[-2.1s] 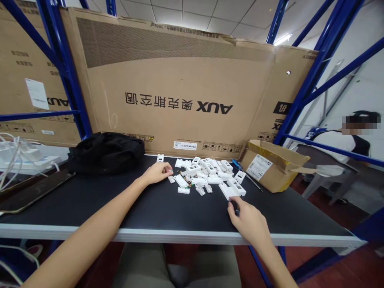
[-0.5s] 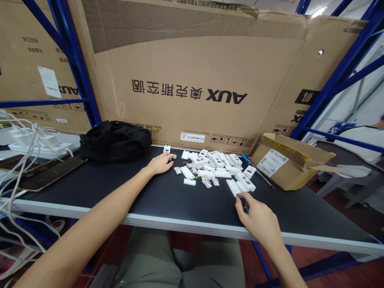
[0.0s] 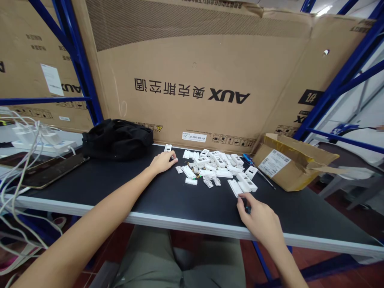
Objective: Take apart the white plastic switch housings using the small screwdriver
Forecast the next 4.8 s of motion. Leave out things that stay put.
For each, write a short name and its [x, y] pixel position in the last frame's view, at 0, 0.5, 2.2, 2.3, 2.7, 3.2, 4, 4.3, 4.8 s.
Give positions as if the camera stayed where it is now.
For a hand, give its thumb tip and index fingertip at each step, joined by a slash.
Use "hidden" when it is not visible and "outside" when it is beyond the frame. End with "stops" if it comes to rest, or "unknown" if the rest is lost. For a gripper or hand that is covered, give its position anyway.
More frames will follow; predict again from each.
white switch housing: [168, 148] [168, 148] [159, 145] [158, 143] [153, 137] [171, 150] [174, 164] stops
left hand: [176, 161]/[175, 156] [177, 159]/[177, 155] [164, 144]/[167, 144] unknown

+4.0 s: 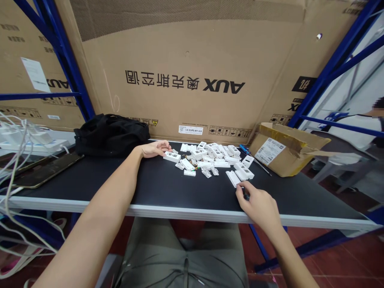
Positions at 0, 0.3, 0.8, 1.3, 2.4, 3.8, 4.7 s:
small teal screwdriver: [246, 194] [246, 194] [245, 197] [239, 173] [220, 157] [207, 165] [228, 152]
white switch housing: [172, 157] [172, 157] [172, 157] [174, 155] [171, 149] [184, 155] [183, 152]
white switch housing: hidden hidden hidden [200, 151] [200, 151] [200, 151] [202, 141]
narrow white rocker cover: [190, 173] [190, 173] [190, 173] [190, 173] [190, 173] [198, 167] [198, 168]
left hand: [167, 144]/[171, 144] [164, 153]/[168, 144] [166, 149]/[170, 145] [166, 160]/[171, 154] [169, 146]/[172, 146] [186, 166]/[190, 155] [199, 146]/[201, 142]
right hand: [240, 188]/[239, 189] [239, 187]/[239, 189] [239, 190]/[237, 186] [233, 170]/[232, 170] [215, 154]/[216, 157] [203, 164]/[206, 166] [224, 150]/[225, 153]

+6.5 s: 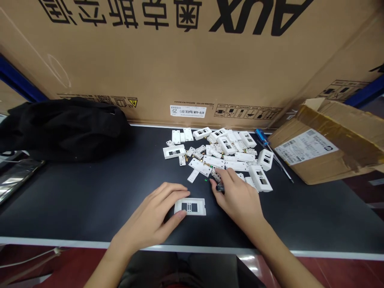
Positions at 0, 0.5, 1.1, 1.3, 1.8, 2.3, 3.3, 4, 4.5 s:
small teal screwdriver: [220, 187] [221, 189] [209, 186] [207, 184] [211, 189] stops
narrow white rocker cover: [193, 175] [187, 170] [181, 170] [181, 170] [181, 170] [181, 170] [181, 170] [181, 170] [179, 167]
left hand: [183, 212]/[190, 197] [188, 206]/[188, 185] [189, 209]/[188, 186] [192, 218]/[194, 201] [194, 221]/[196, 206] [193, 219]/[197, 204] [194, 217]/[193, 194] [193, 219]/[195, 201] [192, 219]/[195, 200]
right hand: [215, 179]/[215, 174] [220, 185]/[217, 184] [219, 193]/[208, 179] [217, 193]/[206, 185] [203, 164]/[192, 165] [187, 164]/[184, 162] [201, 152]/[193, 151] [200, 153]/[193, 148] [184, 166]/[182, 164]

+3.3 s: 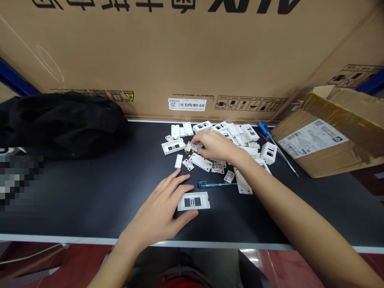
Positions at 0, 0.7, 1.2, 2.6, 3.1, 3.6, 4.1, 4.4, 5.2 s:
white switch housing: [194, 202] [195, 205] [195, 205] [161, 162] [159, 157] stops
small white switch base plate: hidden hidden hidden [197, 148] [192, 148] [191, 151] [183, 200] [184, 201] [188, 210]
small brass terminal: hidden hidden hidden hidden hidden hidden hidden [186, 154] [202, 206]
left hand: [195, 213]/[194, 189] [194, 215]/[196, 196] [194, 214]/[196, 195] [163, 179]/[160, 171] [170, 183]/[173, 177] [173, 188]/[176, 183] [176, 192]/[175, 189] [181, 206]/[184, 198] [185, 214]/[189, 208]
right hand: [201, 146]/[193, 145] [200, 147]/[194, 143] [185, 161]/[182, 159] [197, 163]/[195, 159] [191, 157]/[190, 151] [189, 159]/[189, 148] [183, 162]/[187, 163] [190, 155]/[190, 159] [207, 206]/[199, 207]

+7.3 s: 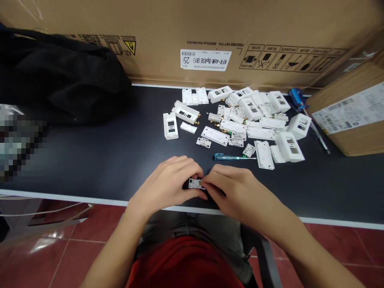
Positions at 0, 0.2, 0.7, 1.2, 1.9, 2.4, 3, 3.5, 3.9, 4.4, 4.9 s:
small white switch base plate: [197, 184] [197, 185] [200, 179] [208, 182] [210, 182] [212, 183] [211, 182] [212, 182] [213, 181] [214, 182] [212, 184]
small brass terminal: hidden hidden hidden [199, 116] [210, 131] [217, 183] [214, 181] [214, 182] [215, 180] hidden hidden
left hand: [205, 191]/[198, 181] [204, 190]/[198, 181] [196, 181]/[208, 178] [197, 179]/[205, 176] [202, 184]/[206, 183] [204, 184]/[208, 185] [204, 184]/[208, 184] [205, 185]/[209, 184] [205, 185]/[209, 185] [206, 186]/[212, 186] [207, 188]/[213, 186]
right hand: [208, 182]/[208, 190] [207, 184]/[208, 191] [211, 131]/[206, 132] [207, 114]/[199, 115] [215, 132]/[213, 136] [225, 183]/[219, 185] [222, 180]/[215, 184] [225, 183]/[213, 185] [226, 183]/[214, 185] [227, 188]/[217, 188] [222, 181]/[217, 184]

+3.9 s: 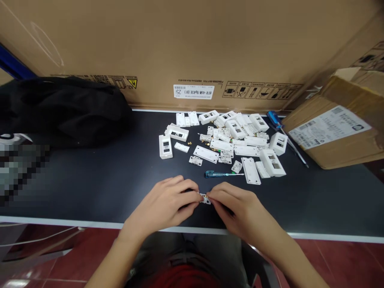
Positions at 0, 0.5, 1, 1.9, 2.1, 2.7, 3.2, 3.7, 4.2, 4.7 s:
small brass terminal: [206, 197] hidden hidden hidden hidden [204, 194] [196, 205] [202, 200] [205, 197] [206, 198]
small brass terminal: [190, 143] [190, 143] [190, 143] [190, 143] [190, 143] [190, 143] [189, 141] [214, 187] stops
left hand: [197, 202]/[201, 202] [197, 203]/[203, 203] [198, 205]/[204, 203] [197, 205]/[198, 202] [196, 204]/[198, 200] [195, 204]/[199, 202] [185, 203]/[202, 199] [194, 203]/[197, 200] stops
right hand: [216, 199]/[206, 202] [216, 204]/[208, 205] [213, 197]/[209, 201] [217, 196]/[212, 201] [216, 196]/[213, 202] [205, 157]/[202, 162] [198, 143]/[192, 146] [216, 187]/[217, 190] [223, 167]/[220, 167] [224, 164]/[221, 164]

